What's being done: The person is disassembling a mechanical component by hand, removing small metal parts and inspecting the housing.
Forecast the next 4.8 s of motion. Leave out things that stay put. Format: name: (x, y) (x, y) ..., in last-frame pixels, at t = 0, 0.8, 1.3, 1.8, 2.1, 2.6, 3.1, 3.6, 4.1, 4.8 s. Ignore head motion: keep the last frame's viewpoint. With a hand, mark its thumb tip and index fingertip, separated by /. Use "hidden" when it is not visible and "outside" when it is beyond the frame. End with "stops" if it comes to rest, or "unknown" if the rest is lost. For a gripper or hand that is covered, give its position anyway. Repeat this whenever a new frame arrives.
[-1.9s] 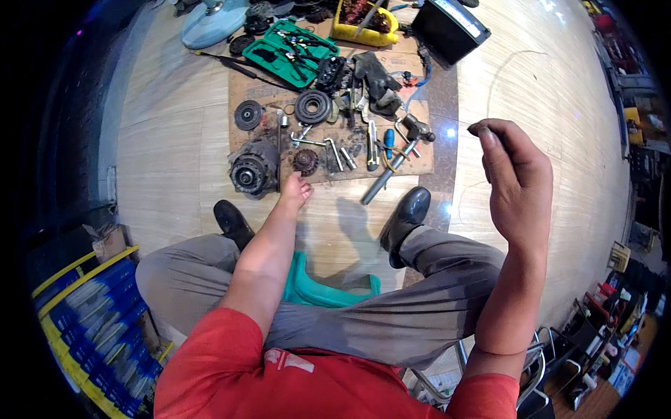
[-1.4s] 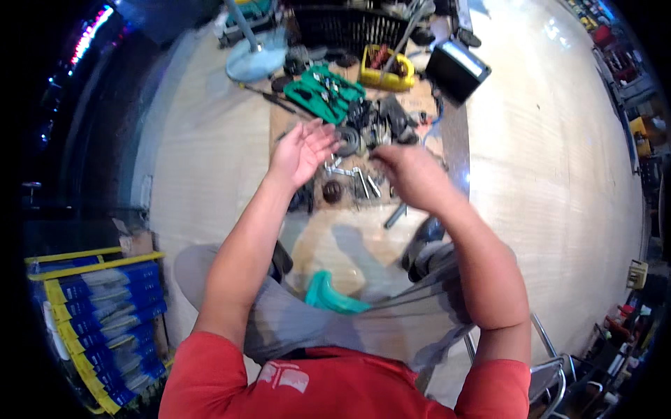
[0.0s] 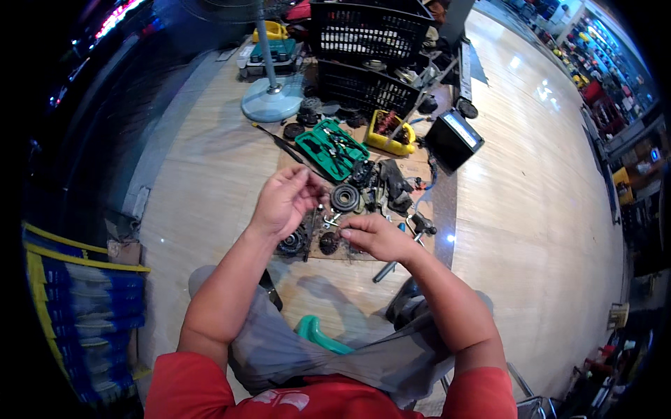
thin copper wire: (324, 194) (318, 190) (328, 203) (329, 205) (325, 201) (341, 219) (339, 215) (339, 204) (330, 200) (326, 196)
left hand: (302, 171)/(308, 173) (297, 170)/(301, 173) (310, 182)/(319, 186) (314, 190)/(320, 196) (306, 184)/(313, 189) (333, 217)/(334, 225) (336, 222)/(335, 224) (333, 200)/(341, 203) (317, 184)/(327, 181) (314, 184)/(320, 182)
right hand: (342, 235)/(336, 237) (339, 223)/(340, 221) (347, 229)/(350, 222) (348, 227)/(352, 219) (345, 228)/(347, 221) (349, 226)/(355, 218) (346, 218)/(354, 216) (342, 213)/(340, 215) (332, 217)/(330, 220) (324, 216)/(330, 215)

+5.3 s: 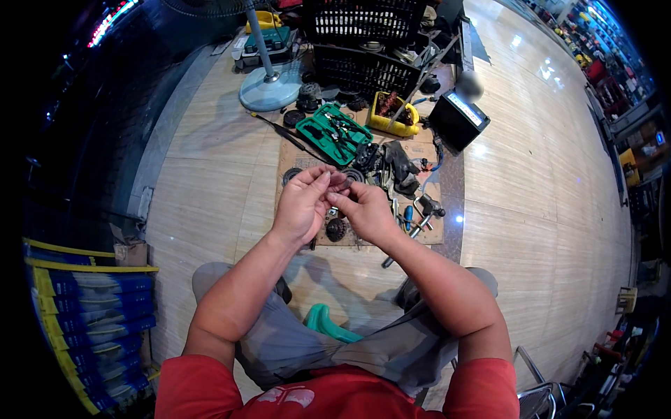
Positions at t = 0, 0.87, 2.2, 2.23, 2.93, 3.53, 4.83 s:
thin copper wire: (333, 181) (318, 175) (329, 180) (329, 181) (322, 181) (344, 201) (325, 182)
left hand: (323, 174)/(330, 170) (288, 159)/(299, 151) (312, 171)/(324, 162) (312, 171)/(324, 162) (300, 167)/(312, 164) (338, 207)/(345, 209) (305, 171)/(319, 164)
right hand: (331, 196)/(332, 197) (333, 201)/(332, 199) (336, 197)/(336, 203) (336, 197)/(337, 203) (336, 211)/(338, 205) (353, 196)/(363, 192) (340, 210)/(343, 204)

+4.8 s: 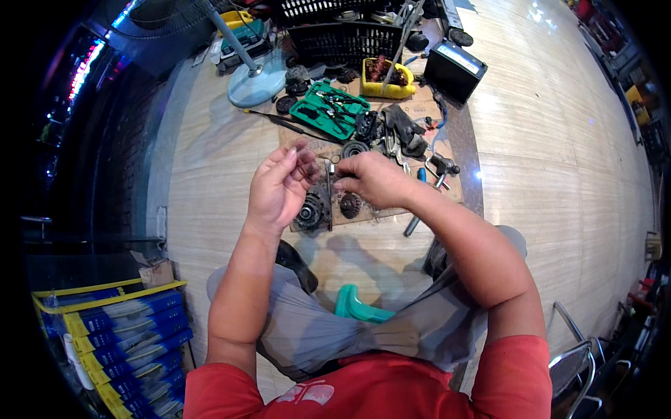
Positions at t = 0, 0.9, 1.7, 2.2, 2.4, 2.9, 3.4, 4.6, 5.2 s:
thin copper wire: (315, 160) (334, 167) (302, 160) (237, 152) (235, 159) (286, 160) (305, 165) (315, 167) (320, 170)
left hand: (290, 154)/(304, 144) (328, 173)/(339, 163) (272, 147)/(280, 141) (209, 143)/(214, 135) (210, 150)/(216, 141) (265, 155)/(274, 148) (283, 158)/(294, 153) (296, 160)/(305, 150) (309, 168)/(318, 158)
right hand: (337, 187)/(341, 179) (339, 174)/(341, 173) (329, 179)/(333, 178) (360, 183)/(364, 190) (373, 189)/(382, 192) (357, 216)/(342, 169) (329, 191)/(326, 188) (327, 188)/(335, 186) (321, 187)/(326, 179)

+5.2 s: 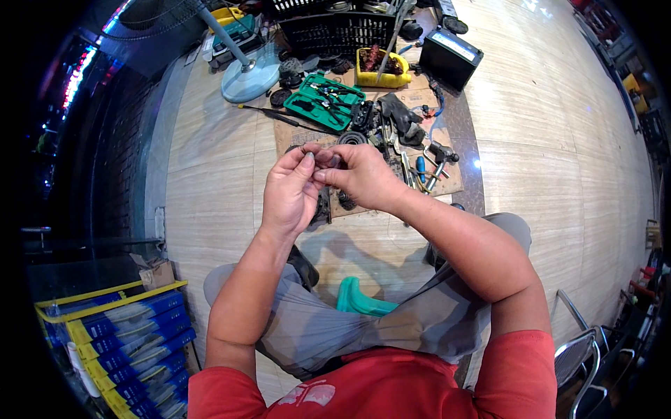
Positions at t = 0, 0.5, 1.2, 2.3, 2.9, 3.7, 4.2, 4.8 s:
thin copper wire: (317, 159) (307, 152) (315, 159) (313, 155) (310, 155) (322, 160) (305, 153) (201, 142)
left hand: (305, 157)/(313, 147) (290, 148)/(297, 137) (292, 157)/(307, 147) (293, 149)/(302, 136) (290, 150)/(299, 138) (315, 158)/(325, 146) (282, 147)/(287, 135) (176, 147)/(180, 136)
right hand: (318, 177)/(323, 169) (319, 172)/(326, 169) (332, 180)/(333, 172) (327, 179)/(334, 180) (331, 178)/(336, 170) (330, 173)/(330, 169) (324, 180)/(332, 181) (386, 157)/(386, 158)

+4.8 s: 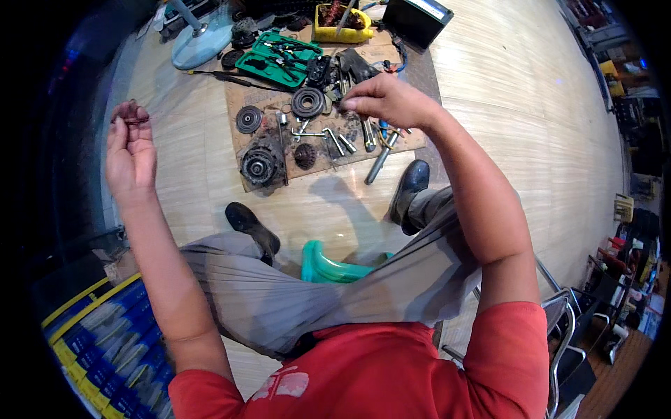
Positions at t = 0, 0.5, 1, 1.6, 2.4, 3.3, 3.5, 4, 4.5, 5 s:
thin copper wire: (139, 109) (241, 104) (274, 110) (282, 115) (253, 108) (258, 113) (247, 113) (199, 100) (126, 135) (114, 143)
left hand: (117, 122)/(121, 108) (220, 105)/(227, 90) (263, 109)/(273, 94) (281, 120)/(295, 108) (230, 107)/(242, 93) (245, 106)/(258, 94) (223, 101)/(235, 89) (173, 99)/(184, 84) (108, 140)/(113, 127) (106, 144)/(109, 136)
right hand: (345, 106)/(345, 108) (334, 130)/(325, 83) (275, 129)/(274, 114) (282, 134)/(275, 111) (281, 131)/(285, 132) (274, 131)/(275, 127) (270, 137)/(274, 139) (278, 140)/(278, 142) (335, 155)/(346, 147) (351, 116)/(355, 110)

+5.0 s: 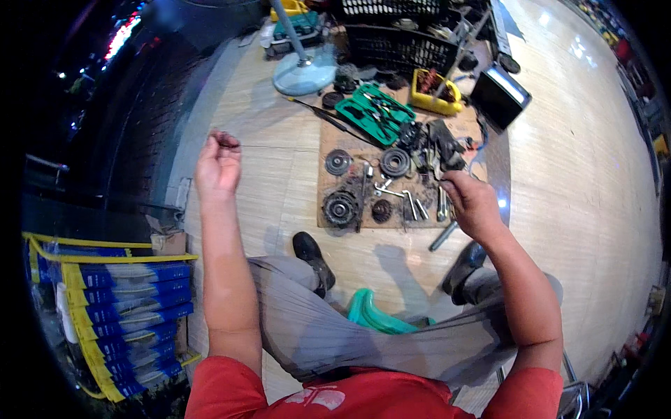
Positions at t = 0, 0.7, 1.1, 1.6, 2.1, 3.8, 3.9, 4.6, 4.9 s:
thin copper wire: (228, 141) (350, 153) (374, 183) (373, 175) (353, 162) (357, 166) (356, 164) (381, 186) (371, 171)
left hand: (209, 137)/(214, 131) (332, 145)/(343, 137) (367, 184)/(377, 185) (368, 176)/(379, 175) (334, 151)/(347, 146) (350, 159)/(358, 160) (344, 156)/(352, 156) (379, 194)/(383, 195) (365, 169)/(371, 168)
right hand: (440, 190)/(443, 185) (372, 196)/(371, 177) (383, 190)/(383, 184) (378, 186)/(382, 185) (372, 201)/(369, 192) (372, 186)/(369, 185) (366, 196)/(363, 195) (387, 182)/(396, 180) (378, 186)/(384, 184)

